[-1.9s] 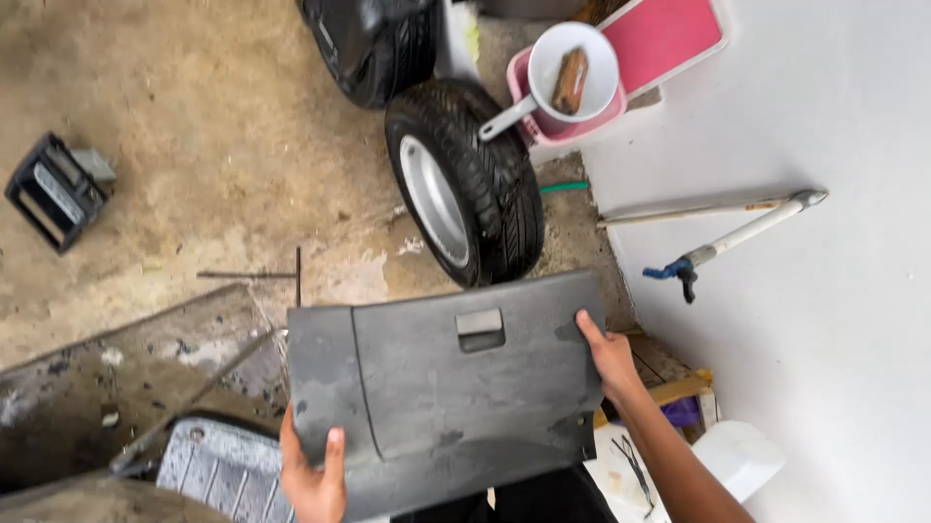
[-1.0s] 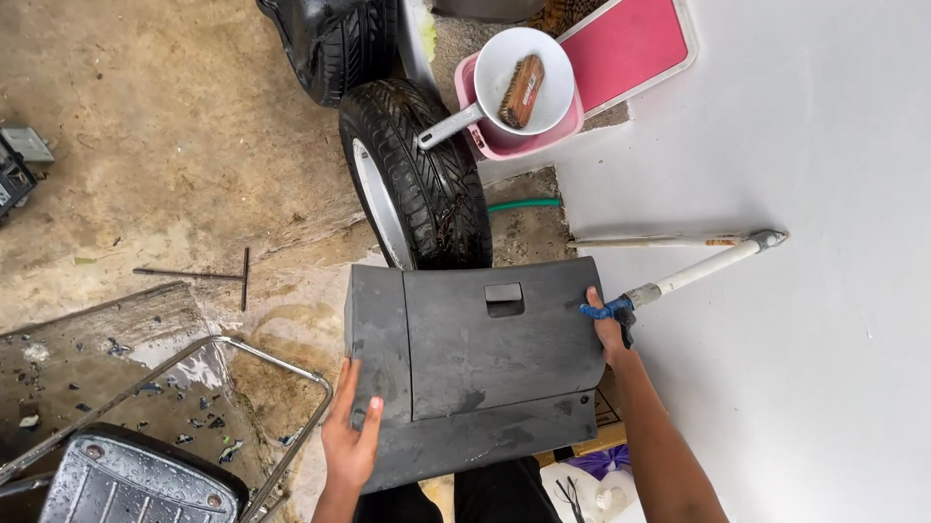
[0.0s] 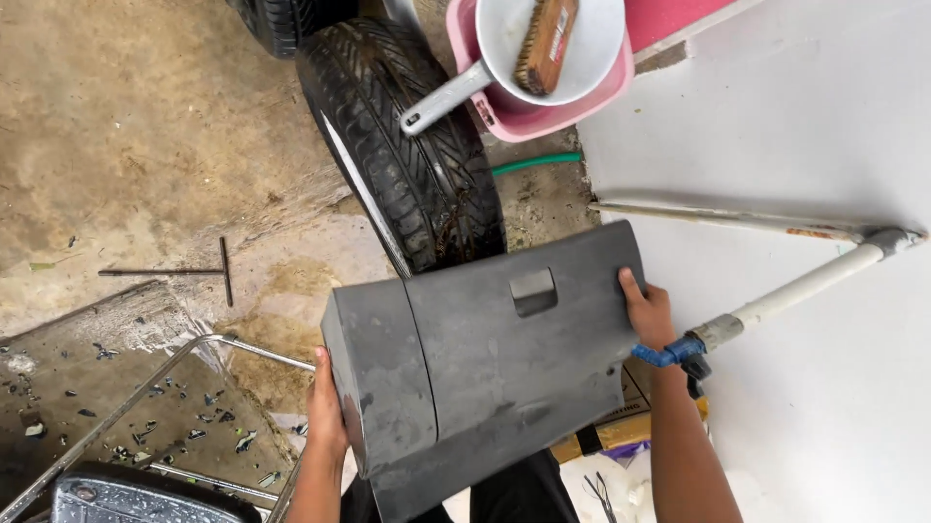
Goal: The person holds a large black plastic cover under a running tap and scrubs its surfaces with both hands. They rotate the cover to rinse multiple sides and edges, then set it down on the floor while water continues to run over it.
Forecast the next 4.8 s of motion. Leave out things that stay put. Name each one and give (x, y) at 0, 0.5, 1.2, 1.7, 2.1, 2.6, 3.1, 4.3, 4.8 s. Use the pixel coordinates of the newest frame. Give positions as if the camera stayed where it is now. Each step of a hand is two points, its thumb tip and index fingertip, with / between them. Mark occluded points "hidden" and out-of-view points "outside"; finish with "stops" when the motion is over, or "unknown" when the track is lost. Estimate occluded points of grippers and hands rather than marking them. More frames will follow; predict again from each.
black plastic glove box cover: (483, 366) (483, 360) (482, 359) (481, 357) (487, 359) (483, 358) (504, 329) (560, 348) (557, 347)
left hand: (321, 351)/(350, 353) (328, 340)/(354, 355) (331, 335)/(357, 357) (331, 329)/(355, 352) (335, 325)/(358, 356) (333, 324)/(354, 352) (335, 306)/(365, 316) (451, 294)/(396, 243) (447, 295)/(394, 253)
right hand: (620, 273)/(629, 306) (783, 362)/(721, 319) (571, 364)/(596, 320) (556, 266)/(582, 231) (569, 242)/(594, 218) (627, 250)/(620, 284) (676, 219)/(668, 259) (609, 259)/(634, 238) (560, 336)/(590, 288)

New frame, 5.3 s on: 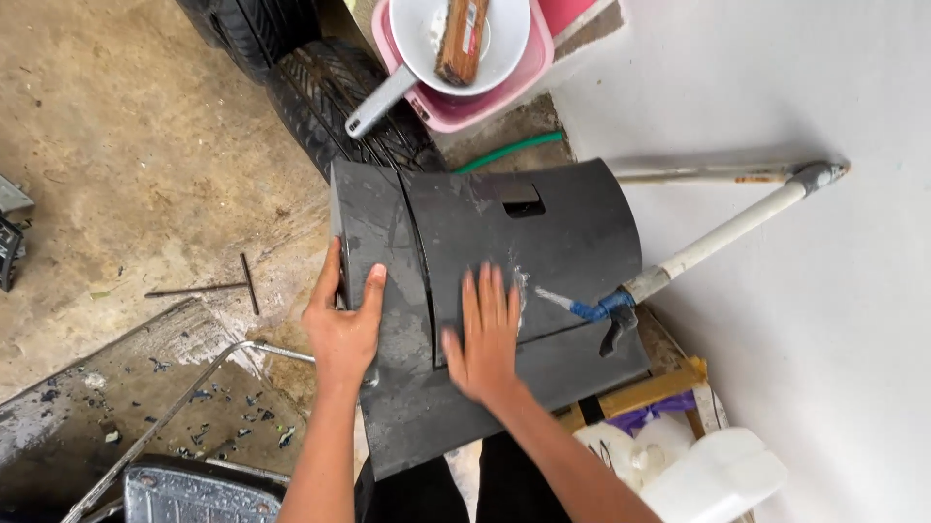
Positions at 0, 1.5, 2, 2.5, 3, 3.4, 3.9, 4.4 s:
left hand: (378, 269)/(333, 238) (382, 271)/(339, 242) (381, 272)/(342, 244) (369, 273)/(334, 246) (375, 277)/(341, 251) (388, 276)/(349, 248) (379, 277)/(345, 251) (379, 283)/(345, 258)
right hand: (444, 328)/(464, 277) (456, 332)/(477, 276) (445, 342)/(468, 282) (428, 329)/(446, 271) (494, 319)/(522, 271) (583, 187)/(617, 192) (594, 170)/(608, 171) (634, 327)/(666, 310)

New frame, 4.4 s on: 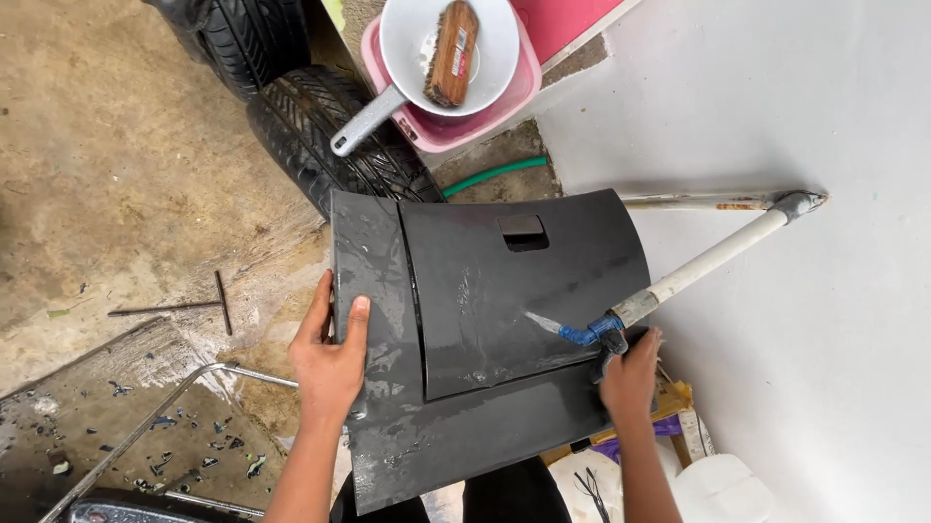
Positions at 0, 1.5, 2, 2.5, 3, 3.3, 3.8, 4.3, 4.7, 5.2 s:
black plastic glove box cover: (484, 337) (480, 332) (477, 328) (486, 330) (485, 336) (492, 340) (487, 338) (480, 352) (461, 359) (462, 352)
left hand: (359, 303)/(323, 276) (366, 303)/(331, 273) (365, 304)/(331, 273) (375, 311)/(339, 278) (374, 311)/(340, 279) (373, 308)/(339, 277) (357, 316)/(338, 282) (343, 314)/(331, 281) (386, 334)/(343, 288) (301, 341)/(331, 296)
right hand: (622, 346)/(653, 329) (487, 247)/(497, 215) (473, 209)/(490, 194) (431, 244)/(439, 205) (419, 331)/(432, 277) (338, 229)/(329, 198) (373, 311)/(368, 259) (353, 315)/(348, 262) (348, 237)/(363, 198) (343, 330)/(351, 272)

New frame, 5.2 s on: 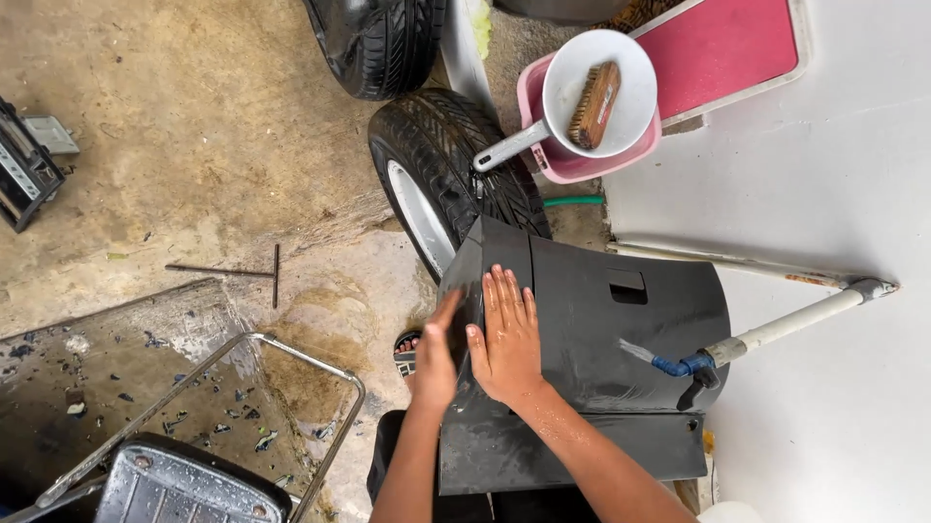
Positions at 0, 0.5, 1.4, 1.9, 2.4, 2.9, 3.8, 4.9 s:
black plastic glove box cover: (576, 363) (562, 327) (592, 334) stops
left hand: (434, 329)/(458, 295) (451, 399)/(434, 374) (516, 337)/(481, 301) (514, 335)/(475, 302) (515, 334)/(484, 298) (515, 331)/(487, 296) (528, 335)/(498, 301) (525, 335)/(497, 302)
right hand: (469, 326)/(485, 277) (477, 288)/(496, 237) (610, 325)/(631, 289) (555, 410)/(594, 380) (668, 354)/(639, 343) (667, 352)/(628, 353) (604, 385)/(625, 377) (612, 361)/(632, 352)

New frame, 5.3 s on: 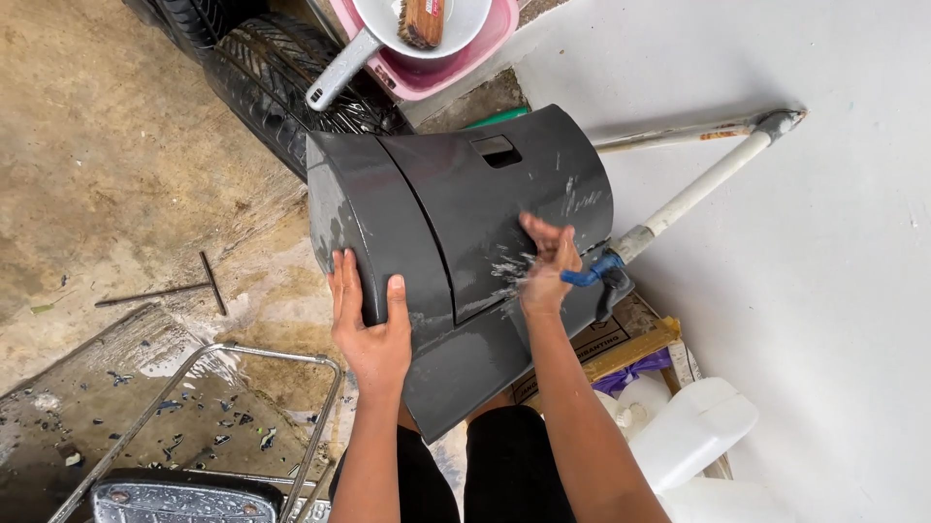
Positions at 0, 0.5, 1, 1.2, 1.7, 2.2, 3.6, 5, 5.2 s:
black plastic glove box cover: (463, 261) (461, 256) (454, 259) (456, 261) (460, 259) (462, 260) (458, 248) (475, 274) (482, 279)
left hand: (395, 278)/(350, 250) (393, 276)/(345, 246) (398, 277)/(347, 248) (395, 278)/(346, 251) (394, 279)/(344, 248) (394, 280)/(345, 246) (391, 281)/(346, 246) (398, 285)/(360, 252) (373, 299)/(351, 263)
right hand: (574, 229)/(534, 220) (570, 230)/(559, 256) (438, 410)/(441, 350) (423, 417)/(426, 357) (441, 409)/(458, 340) (420, 417)/(437, 343) (526, 344)/(526, 304) (625, 259)/(625, 275) (624, 254)/(617, 291)

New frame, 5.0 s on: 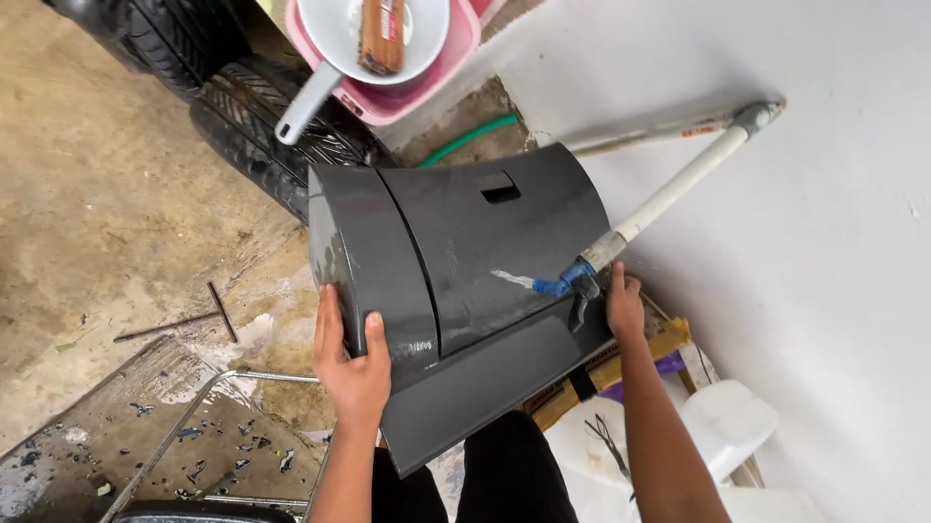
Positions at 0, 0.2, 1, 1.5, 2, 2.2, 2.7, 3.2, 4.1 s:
black plastic glove box cover: (460, 293) (466, 298) (394, 276) (391, 266) (425, 258) (436, 256) stops
left hand: (370, 316)/(329, 285) (345, 332)/(327, 295) (201, 380)/(259, 352) (455, 285)/(396, 180) (455, 258)/(402, 164) (454, 250)/(393, 177) (451, 236)/(395, 180) (458, 247)/(395, 199) (455, 242)/(394, 200)
right hand: (618, 264)/(623, 280) (617, 259)/(612, 298) (586, 188)/(588, 237) (575, 157)/(586, 214) (586, 144)/(590, 186) (577, 170)/(613, 142) (465, 261)/(533, 223) (556, 238)/(600, 207) (507, 251)/(564, 213)

